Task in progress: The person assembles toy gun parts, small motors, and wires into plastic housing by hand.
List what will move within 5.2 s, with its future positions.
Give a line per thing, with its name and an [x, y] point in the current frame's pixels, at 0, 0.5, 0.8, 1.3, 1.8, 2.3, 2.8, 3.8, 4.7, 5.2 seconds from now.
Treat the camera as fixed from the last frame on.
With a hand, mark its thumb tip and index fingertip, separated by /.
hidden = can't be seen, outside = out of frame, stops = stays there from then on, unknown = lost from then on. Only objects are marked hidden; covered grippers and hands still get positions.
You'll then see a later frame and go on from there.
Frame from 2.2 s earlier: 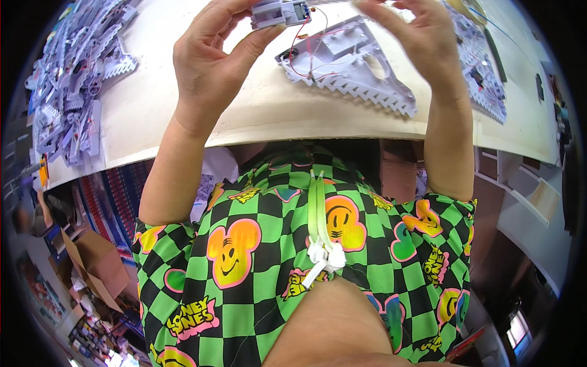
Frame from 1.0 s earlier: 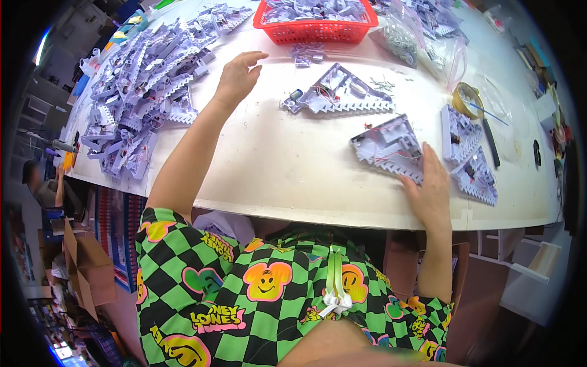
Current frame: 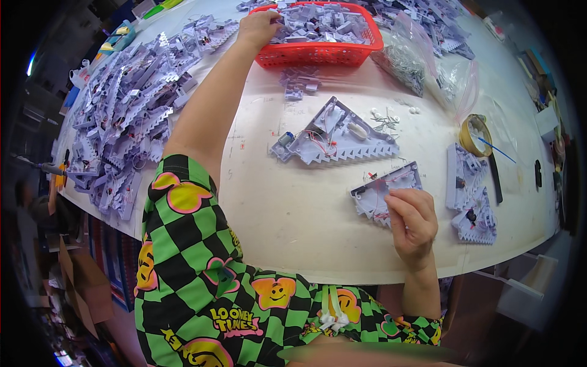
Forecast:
small lavender plastic gearbox cover: hidden [259, 28] [253, 18] [338, 260] [327, 237] [285, 236] [274, 238] [254, 241] [222, 237] [223, 236]
small motor in lavender gearbox base: [283, 146] [283, 146] [283, 146] [283, 146] [285, 153] [262, 179] [267, 203] [266, 208] [232, 219] [223, 237]
left hand: [282, 31]/[277, 18] [250, 18]/[249, 11] [243, 14]/[245, 11] [320, 262]/[338, 255] [275, 196]/[267, 170] [248, 221]/[244, 196] [246, 247]/[237, 222] [249, 245]/[241, 220] [219, 244]/[209, 220] [221, 258]/[213, 232]
right hand: [395, 207]/[390, 198] [391, 226]/[385, 218] [391, 244]/[382, 237] [327, 267]/[330, 243] [327, 244]/[328, 226] [292, 247]/[296, 233] [286, 244]/[286, 231] [265, 242]/[264, 232] [231, 239]/[229, 228] [234, 237]/[233, 227]

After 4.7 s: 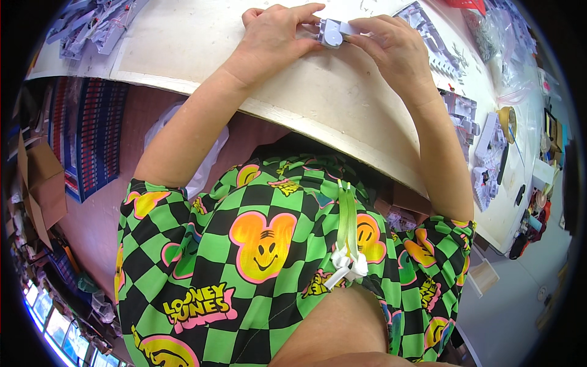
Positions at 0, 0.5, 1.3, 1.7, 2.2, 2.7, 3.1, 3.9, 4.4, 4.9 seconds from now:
small lavender plastic gearbox cover: [333, 32] [332, 34] [383, 39] [379, 38] [357, 20] [330, 33] [334, 33] [368, 34] [372, 34] [415, 29]
small motor in lavender gearbox base: [322, 33] [323, 39] [364, 41] [363, 34] [334, 32] [319, 33] [326, 34] [361, 35] [365, 33] [411, 35]
left hand: [318, 42]/[317, 8] [338, 51]/[339, 14] [358, 37]/[361, 16] [360, 48]/[368, 9] [327, 49]/[328, 8] [310, 44]/[315, 8] [322, 40]/[328, 7] [357, 43]/[360, 23] [367, 49]/[372, 23] [405, 36]/[406, 15]
right hand: [353, 37]/[354, 23] [354, 38]/[356, 27] [395, 47]/[397, 35] [385, 39]/[384, 29] [378, 29]/[377, 19] [350, 34]/[350, 22] [354, 39]/[356, 31] [393, 45]/[395, 45] [396, 41]/[397, 30] [426, 46]/[425, 33]

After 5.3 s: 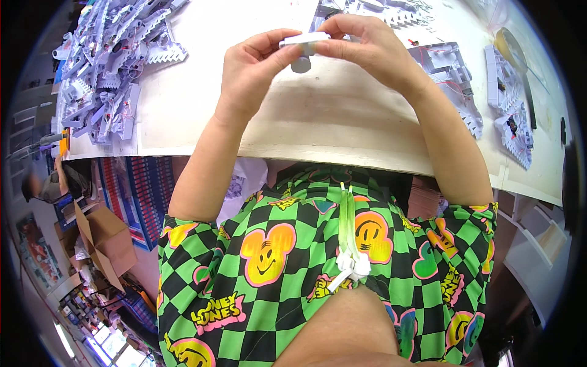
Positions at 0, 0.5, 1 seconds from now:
small lavender plastic gearbox cover: [305, 39] [311, 22] [311, 23]
small motor in lavender gearbox base: [304, 50] [313, 30] [315, 32]
left hand: [299, 49]/[297, 34] [295, 22]/[308, 16] [312, 43]/[306, 14]
right hand: [321, 49]/[318, 37] [335, 33]/[335, 17] [336, 47]/[330, 20]

